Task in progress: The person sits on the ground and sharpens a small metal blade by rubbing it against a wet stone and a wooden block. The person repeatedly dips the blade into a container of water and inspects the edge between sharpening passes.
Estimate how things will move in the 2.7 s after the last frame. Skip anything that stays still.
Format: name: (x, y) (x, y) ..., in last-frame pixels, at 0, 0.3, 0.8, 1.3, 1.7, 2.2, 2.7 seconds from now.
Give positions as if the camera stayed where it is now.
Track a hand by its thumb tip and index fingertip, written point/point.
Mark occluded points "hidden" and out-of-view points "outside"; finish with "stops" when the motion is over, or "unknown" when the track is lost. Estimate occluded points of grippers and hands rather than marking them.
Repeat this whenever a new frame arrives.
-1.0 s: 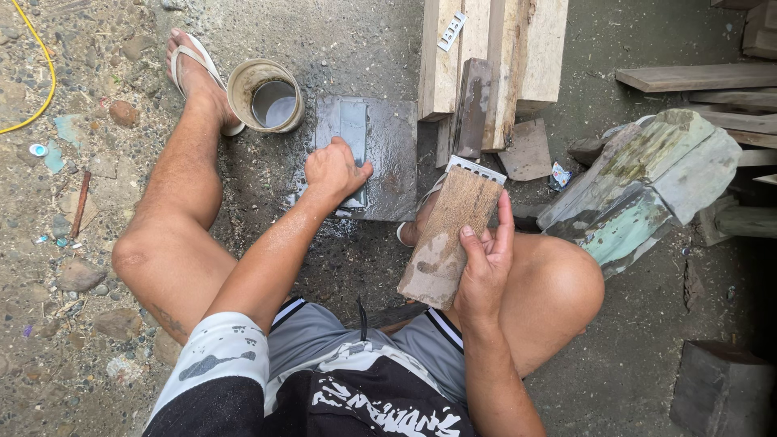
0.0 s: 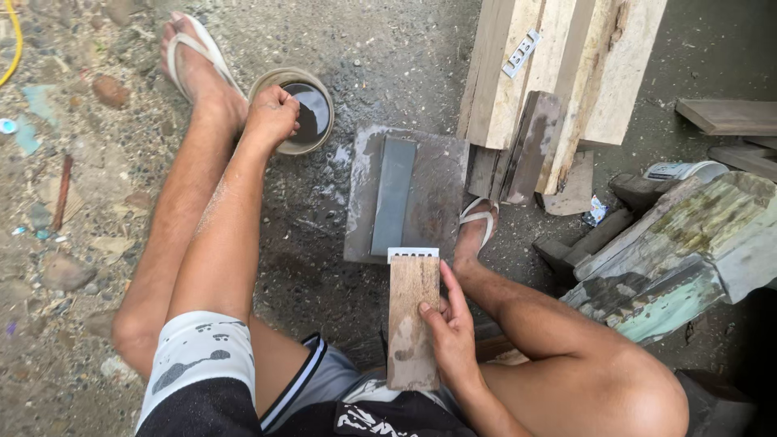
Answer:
wooden block with metal blade on its end: (413, 319) (422, 310) (479, 308) (503, 330) (504, 336) (490, 326) (437, 315)
blue-grey sharpening stone: (393, 197) (393, 197) (393, 197) (391, 222) (388, 207) (393, 195) (396, 197)
left hand: (295, 95)/(295, 104) (308, 94)/(304, 104) (409, 186)/(364, 167) (402, 217)/(412, 201) (378, 227)/(395, 223) (383, 220)/(398, 214) (308, 110)/(309, 110)
right hand: (423, 307)/(443, 265) (434, 299)/(456, 262) (498, 307)/(530, 266) (529, 335)/(559, 291) (533, 339)/(558, 292) (516, 325)/(541, 280) (454, 306)/(478, 265)

